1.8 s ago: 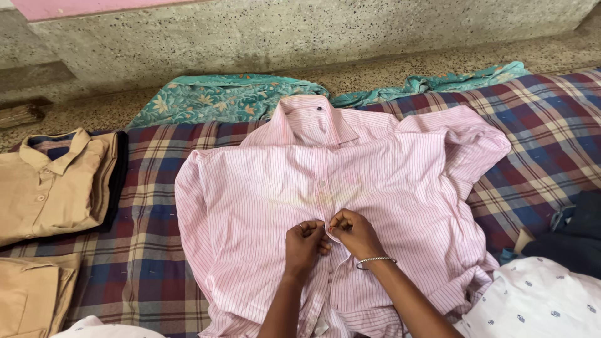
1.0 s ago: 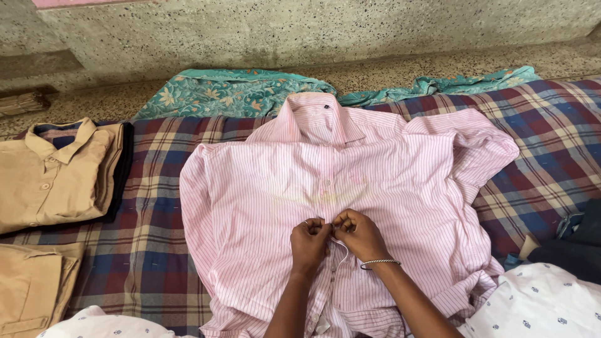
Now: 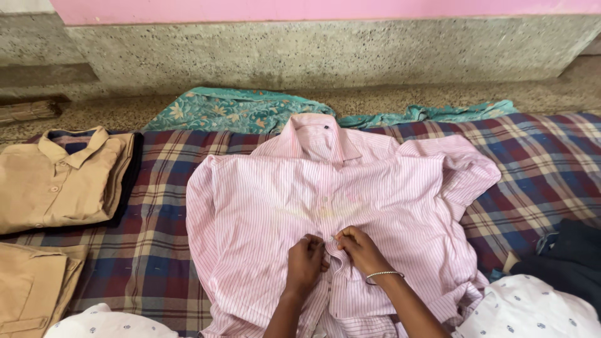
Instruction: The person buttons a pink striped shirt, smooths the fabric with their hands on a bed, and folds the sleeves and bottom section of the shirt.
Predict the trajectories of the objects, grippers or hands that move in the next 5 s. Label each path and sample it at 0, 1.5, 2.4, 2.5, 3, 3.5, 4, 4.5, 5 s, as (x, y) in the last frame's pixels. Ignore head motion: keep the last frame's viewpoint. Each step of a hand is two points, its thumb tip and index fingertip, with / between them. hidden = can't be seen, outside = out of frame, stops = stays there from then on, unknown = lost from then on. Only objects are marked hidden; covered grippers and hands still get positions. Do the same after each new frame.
pink striped shirt: (331, 228) (334, 227) (326, 211) (328, 214) (325, 216) (325, 218) (325, 216) (331, 215) (333, 214)
left hand: (322, 244)/(323, 244) (245, 213)/(206, 195) (286, 227)/(260, 199) (288, 243)/(271, 215) (305, 270)/(282, 234) (308, 288)/(302, 264) (318, 255)/(304, 235) (319, 249)/(309, 232) (318, 251)/(313, 234)
right hand: (340, 239)/(336, 241) (433, 183)/(432, 188) (382, 205)/(392, 172) (371, 232)/(372, 201) (339, 290)/(338, 269) (338, 303)/(338, 295) (365, 300)/(359, 289) (378, 293)/(375, 288) (406, 277)/(401, 280)

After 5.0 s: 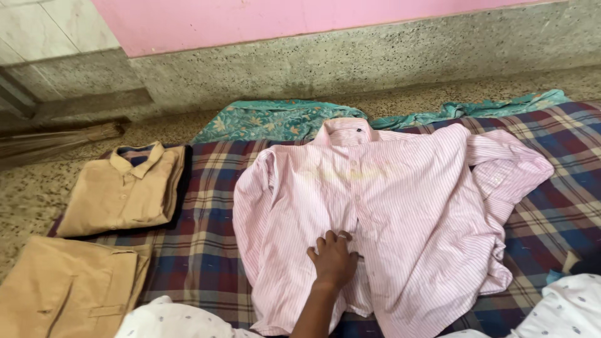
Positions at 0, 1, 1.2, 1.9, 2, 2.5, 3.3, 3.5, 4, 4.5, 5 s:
pink striped shirt: (366, 218) (363, 225) (363, 228) (357, 227) (358, 227) (358, 227) (361, 225) stops
left hand: (353, 255)/(347, 238) (350, 241)/(348, 241) (350, 236)/(349, 235) (352, 248)/(352, 243) stops
right hand: (447, 280)/(441, 284) (362, 245)/(374, 250) (356, 252)/(376, 250) (368, 251)/(364, 249) (367, 252)/(362, 250) (367, 249)/(362, 249) (362, 253)/(362, 248) stops

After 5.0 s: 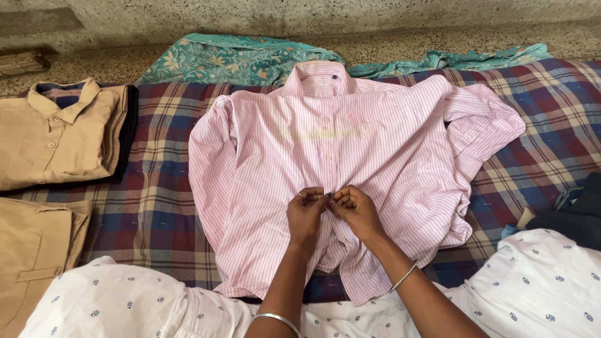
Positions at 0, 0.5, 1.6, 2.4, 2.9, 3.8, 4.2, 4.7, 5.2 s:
pink striped shirt: (334, 173) (336, 175) (336, 175) (338, 177) (333, 172) (332, 148) (334, 152) (334, 151) (334, 164)
left hand: (326, 198)/(324, 192) (325, 199)/(320, 193) (325, 201)/(315, 196) (306, 202)/(303, 196) (246, 191)/(232, 179) (285, 158)/(251, 124) (287, 216)/(282, 182) (279, 206)/(283, 192) (322, 253)/(315, 248)
right hand: (333, 206)/(334, 200) (331, 206)/(335, 202) (337, 198)/(332, 200) (347, 206)/(345, 209) (441, 165)/(444, 161) (410, 155)/(419, 120) (444, 163)/(456, 154) (420, 168)/(427, 164) (447, 196)/(473, 166)

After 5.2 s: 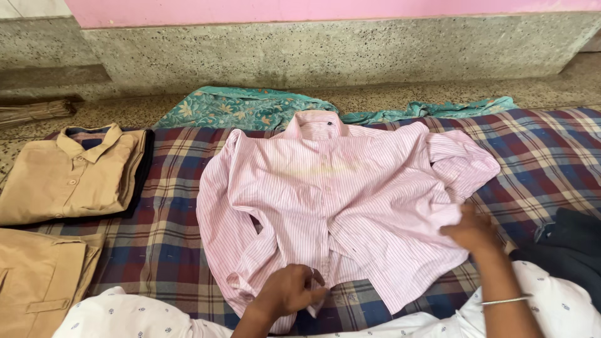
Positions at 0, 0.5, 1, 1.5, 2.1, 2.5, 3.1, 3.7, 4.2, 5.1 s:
left hand: (323, 292)/(316, 286) (328, 267)/(321, 256) (327, 264)/(321, 265) (340, 252)/(339, 251) (336, 254)/(339, 252) (334, 253)/(335, 249) (337, 251)/(331, 252) (336, 255)/(320, 258) (339, 257)/(324, 261) (295, 241)/(289, 218)
right hand: (442, 233)/(464, 205) (354, 266)/(363, 251) (367, 255)/(359, 251) (355, 251)/(350, 247) (349, 250)/(346, 248) (344, 250)/(345, 253) (344, 257)/(346, 255) (343, 256)/(348, 255) (343, 257)/(350, 256) (395, 247)/(396, 217)

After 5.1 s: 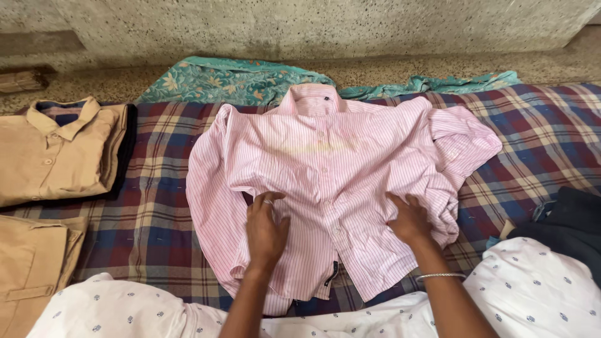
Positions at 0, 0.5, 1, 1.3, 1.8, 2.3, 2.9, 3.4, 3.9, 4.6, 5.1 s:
pink striped shirt: (329, 191) (330, 196) (328, 216) (323, 212) (322, 229) (327, 230) (332, 230) (329, 217) (330, 219) (335, 169) outside
left hand: (286, 220)/(280, 197) (272, 232)/(272, 222) (266, 225)/(265, 210) (250, 221)/(258, 208) (244, 280)/(241, 280) (262, 238)/(261, 233) (283, 207)/(284, 207) (277, 210)/(256, 198) (231, 181)/(234, 183) (199, 80)/(189, 55) outside
right hand: (387, 225)/(388, 194) (399, 238)/(396, 235) (386, 218)/(391, 198) (391, 218)/(393, 208) (397, 262)/(400, 256) (385, 224)/(393, 219) (378, 188)/(376, 180) (392, 190)/(390, 177) (397, 178)/(396, 173) (488, 95)/(483, 79) outside

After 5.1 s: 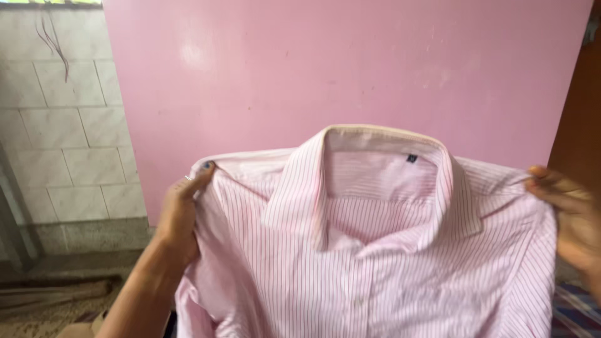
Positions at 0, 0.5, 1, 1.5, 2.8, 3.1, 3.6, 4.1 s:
pink striped shirt: (366, 268) (336, 284) (328, 301) (314, 304) (353, 298) outside outside outside
left hand: (205, 174)/(220, 185) (214, 182)/(215, 195) (225, 193)/(226, 203) (292, 185)/(273, 213) (271, 243)/(279, 256) (326, 271)/(328, 266) (340, 288)/(344, 276) outside
right hand: (527, 190)/(523, 180) (499, 193)/(497, 190) (471, 203)/(469, 201) (413, 210)/(411, 209) (453, 214)/(450, 212) (373, 310)/(366, 262) (351, 322)/(347, 293) (412, 319)/(404, 309)

